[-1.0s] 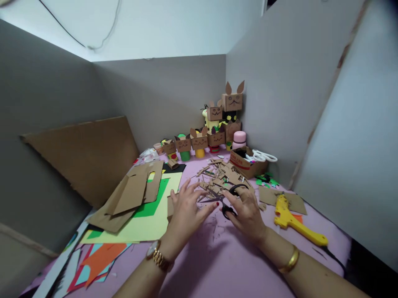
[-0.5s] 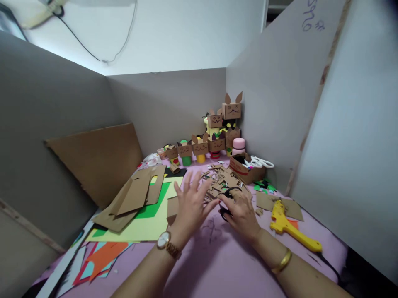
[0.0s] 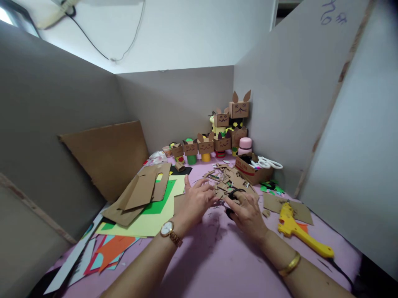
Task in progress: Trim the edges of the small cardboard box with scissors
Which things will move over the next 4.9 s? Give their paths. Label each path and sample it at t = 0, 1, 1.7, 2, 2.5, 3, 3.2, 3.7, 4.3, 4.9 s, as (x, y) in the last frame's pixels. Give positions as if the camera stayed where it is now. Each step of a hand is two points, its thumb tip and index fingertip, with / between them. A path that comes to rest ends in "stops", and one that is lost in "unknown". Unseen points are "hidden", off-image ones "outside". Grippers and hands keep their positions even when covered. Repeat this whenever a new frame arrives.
small cardboard box: (180, 205) (180, 205) (181, 201) (178, 196) (180, 197) (171, 189) (169, 190) (169, 188) (172, 191) (177, 192)
black-handled scissors: (228, 204) (231, 202) (219, 207) (223, 221) (227, 210) (223, 213) (222, 215) (220, 220) (225, 215) (224, 225)
left hand: (218, 198)/(215, 200) (181, 194)/(173, 176) (195, 226)/(189, 199) (195, 231)/(187, 201) (194, 233)/(186, 203) (189, 230)/(177, 201) (181, 223)/(177, 208) (188, 223)/(175, 200) (190, 226)/(178, 199) (195, 228)/(187, 199)
right hand: (233, 208)/(223, 199) (229, 202)/(229, 194) (222, 212)/(212, 201) (228, 227)/(215, 216) (230, 214)/(220, 205) (228, 218)/(217, 206) (228, 218)/(217, 209) (229, 220)/(218, 211) (231, 219)/(218, 211) (237, 231)/(217, 220)

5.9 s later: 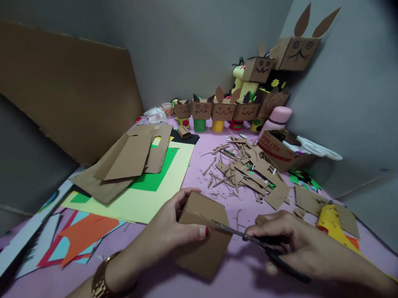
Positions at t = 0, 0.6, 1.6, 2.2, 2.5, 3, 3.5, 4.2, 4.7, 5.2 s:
small cardboard box: (204, 233) (202, 235) (209, 236) (215, 241) (218, 242) (214, 239) (218, 241) (217, 239) (219, 240) (220, 240)
black-handled scissors: (254, 240) (253, 240) (254, 244) (252, 249) (255, 251) (253, 247) (254, 253) (253, 250) (253, 255) (253, 246)
left hand: (207, 231)/(205, 197) (211, 231)/(203, 197) (214, 240)/(208, 201) (223, 253)/(212, 207) (227, 252)/(216, 209) (223, 255)/(211, 206) (227, 257)/(215, 208) (226, 257)/(213, 205) (227, 260)/(215, 206) (225, 254)/(215, 205)
right hand: (260, 278)/(243, 252) (255, 266)/(251, 262) (254, 280)/(248, 255) (255, 279)/(245, 255) (254, 277)/(246, 255) (253, 273)/(241, 245) (252, 285)/(246, 256) (252, 262)/(247, 251) (251, 272)/(249, 254) (250, 271)/(247, 250)

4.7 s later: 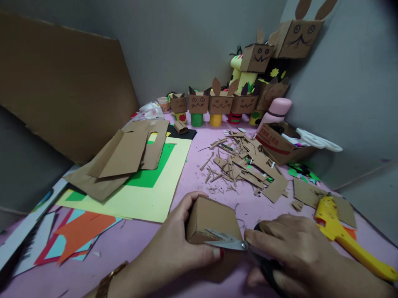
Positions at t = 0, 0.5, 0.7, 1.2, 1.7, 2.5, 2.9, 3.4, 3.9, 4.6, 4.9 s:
small cardboard box: (215, 235) (215, 236) (212, 231) (212, 238) (214, 240) (217, 244) (214, 240) (207, 230) (209, 231) (204, 225) (205, 227)
black-handled scissors: (250, 248) (250, 240) (247, 227) (244, 242) (244, 246) (244, 249) (250, 230) (254, 242) (253, 239) (255, 235) (252, 235)
left hand: (223, 255)/(211, 201) (220, 249)/(211, 200) (217, 236)/(208, 197) (216, 252)/(210, 202) (220, 251)/(214, 204) (223, 259)/(216, 208) (218, 248)/(211, 204) (209, 240)/(202, 196) (209, 239)/(202, 196) (205, 231)/(199, 191) (205, 230)/(200, 193)
right hand: (247, 265)/(246, 248) (246, 264)/(244, 244) (257, 256)/(236, 219) (270, 261)/(240, 237) (266, 255)/(245, 256) (263, 262)/(240, 254) (262, 249)/(240, 233) (274, 255)/(246, 237) (268, 249)/(248, 245) (268, 244)/(246, 237) (269, 244)/(247, 238)

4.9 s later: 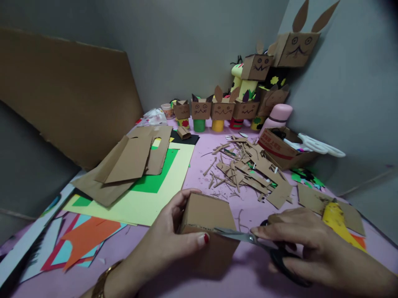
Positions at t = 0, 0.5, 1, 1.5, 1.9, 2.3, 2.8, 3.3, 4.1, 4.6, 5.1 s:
small cardboard box: (210, 233) (211, 235) (214, 238) (216, 241) (215, 242) (219, 245) (217, 243) (211, 233) (217, 241) (217, 240) (184, 200)
black-handled scissors: (258, 242) (260, 243) (257, 248) (256, 249) (257, 253) (256, 255) (250, 252) (251, 219) (251, 224) (249, 225) (245, 209)
left hand: (211, 236)/(204, 198) (214, 239)/(205, 200) (218, 246)/(209, 204) (222, 255)/(211, 209) (221, 255)/(212, 207) (224, 262)/(214, 209) (224, 259)/(214, 209) (210, 241)/(205, 202) (215, 261)/(209, 206) (215, 262)/(205, 205) (182, 197)/(165, 178)
right hand: (276, 252)/(253, 244) (277, 254)/(258, 252) (274, 262)/(250, 252) (273, 265)/(250, 255) (275, 270)/(252, 258) (274, 268)/(247, 260) (271, 258)/(251, 263) (258, 234)/(247, 225) (259, 238)/(251, 235) (257, 240)/(243, 228) (246, 209)/(234, 217)

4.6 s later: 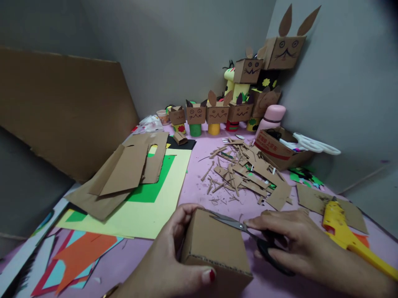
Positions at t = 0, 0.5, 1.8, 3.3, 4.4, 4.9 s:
small cardboard box: (216, 252) (182, 210) (150, 197) (189, 228) (182, 233) (191, 221)
black-handled scissors: (250, 232) (245, 215) (242, 193) (228, 202) (230, 205) (236, 207)
left hand: (215, 276)/(204, 213) (179, 208)/(162, 188) (140, 197)/(123, 183) (169, 201)/(192, 206) (161, 211)/(182, 207) (189, 242)/(173, 213)
right hand: (259, 247)/(245, 235) (246, 215)/(234, 224) (233, 200)/(222, 195) (222, 215)/(220, 196) (223, 215)/(222, 200) (225, 226)/(225, 201)

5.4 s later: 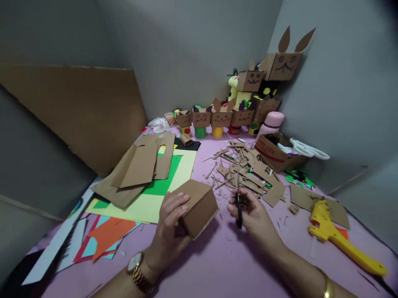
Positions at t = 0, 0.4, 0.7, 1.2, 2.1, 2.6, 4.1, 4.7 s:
small cardboard box: (195, 208) (195, 204) (198, 202) (191, 196) (199, 203) (201, 211) stops
black-handled scissors: (238, 199) (239, 203) (232, 228) (249, 223) (244, 214) (246, 220) (247, 227) (244, 229)
left hand: (194, 225)/(189, 209) (196, 219)/(189, 200) (197, 217)/(191, 194) (186, 212)/(191, 206) (198, 220)/(191, 194) (203, 233)/(194, 189) (203, 238)/(194, 189) (204, 236)/(196, 189)
right hand: (225, 207)/(229, 195) (239, 218)/(232, 198) (238, 236)/(226, 219) (244, 224)/(234, 210) (256, 214)/(238, 209) (252, 219)/(238, 216) (255, 229)/(238, 222) (252, 231)/(237, 223)

